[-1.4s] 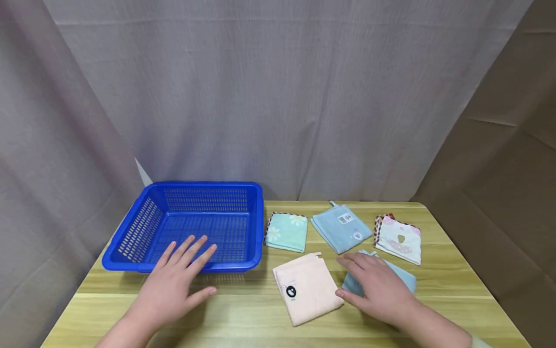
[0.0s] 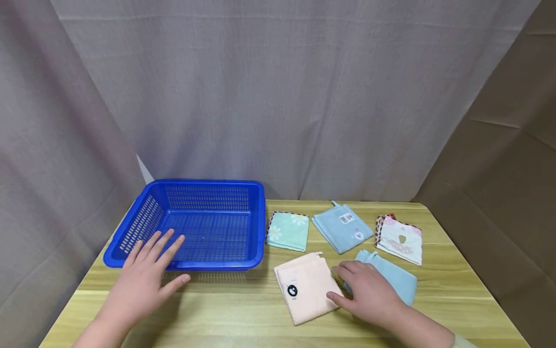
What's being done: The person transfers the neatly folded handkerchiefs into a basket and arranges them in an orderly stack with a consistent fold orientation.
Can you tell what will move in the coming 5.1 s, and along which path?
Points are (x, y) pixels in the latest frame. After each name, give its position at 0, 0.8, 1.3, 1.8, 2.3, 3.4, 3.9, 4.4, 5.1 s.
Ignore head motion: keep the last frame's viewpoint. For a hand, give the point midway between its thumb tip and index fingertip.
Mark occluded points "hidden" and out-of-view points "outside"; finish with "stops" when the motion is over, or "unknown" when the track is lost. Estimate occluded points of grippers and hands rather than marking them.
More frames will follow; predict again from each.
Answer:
right hand: (339, 281) (334, 294) (333, 300) (335, 302) (334, 299) stops

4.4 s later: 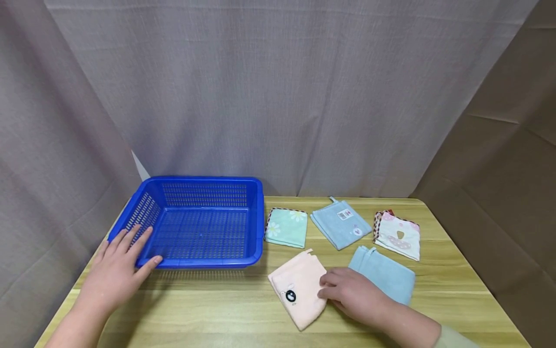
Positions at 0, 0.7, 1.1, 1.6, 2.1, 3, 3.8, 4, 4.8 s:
pale pink folded handkerchief with black round logo: (301, 289) (301, 291) (301, 290) (302, 285) (304, 281) stops
right hand: (331, 295) (331, 294) (331, 289) (332, 281) (332, 272) (333, 264) (335, 273) (333, 275) (330, 274)

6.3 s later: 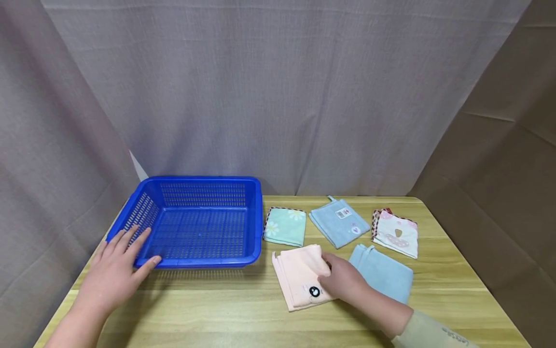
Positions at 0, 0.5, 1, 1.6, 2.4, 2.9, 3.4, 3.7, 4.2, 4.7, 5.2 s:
pale pink folded handkerchief with black round logo: (305, 276) (305, 276) (306, 274) (307, 273) (314, 265) (318, 256) (318, 248) (318, 245) (317, 240) (310, 234) (302, 229)
right hand: (330, 264) (329, 268) (328, 263) (326, 260) (334, 252) (339, 244) (341, 236) (342, 235) (340, 230) (333, 226) (325, 223)

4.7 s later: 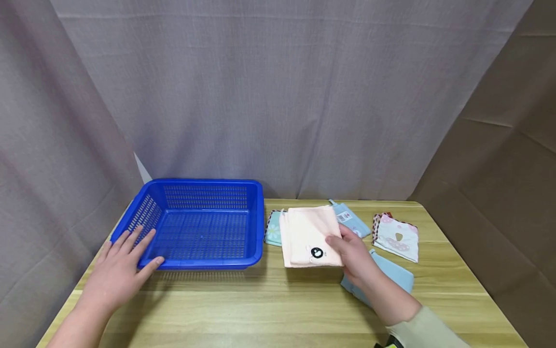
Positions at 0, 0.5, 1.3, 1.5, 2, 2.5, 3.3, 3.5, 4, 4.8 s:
pale pink folded handkerchief with black round logo: (311, 237) (303, 232) (283, 226) (279, 224) (264, 221) (252, 218) (234, 216) (229, 215) (223, 213) (219, 213)
right hand: (334, 229) (326, 225) (307, 220) (302, 217) (288, 214) (277, 211) (258, 208) (254, 208) (247, 205) (241, 206)

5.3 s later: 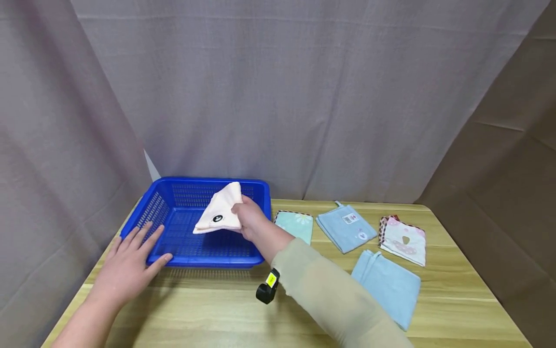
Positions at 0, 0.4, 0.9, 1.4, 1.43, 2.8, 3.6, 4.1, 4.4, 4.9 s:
pale pink folded handkerchief with black round logo: (220, 210) (218, 213) (219, 218) (223, 223) (223, 223) (225, 229) stops
right hand: (243, 202) (240, 206) (239, 209) (242, 211) (242, 211) (246, 206) (231, 212) (236, 221) (244, 223) (258, 225)

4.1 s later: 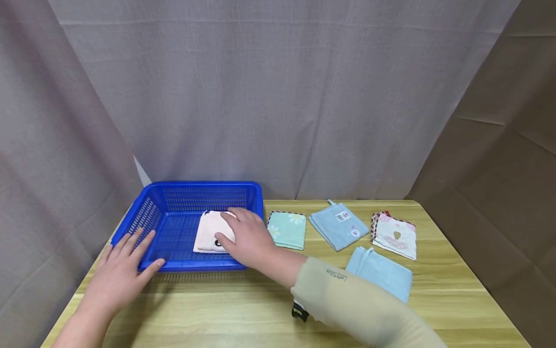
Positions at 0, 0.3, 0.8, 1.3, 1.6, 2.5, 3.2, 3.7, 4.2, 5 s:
right hand: (229, 222) (237, 225) (251, 226) (269, 227) (277, 233) (302, 248) (328, 257) (346, 264) (365, 268) (386, 272)

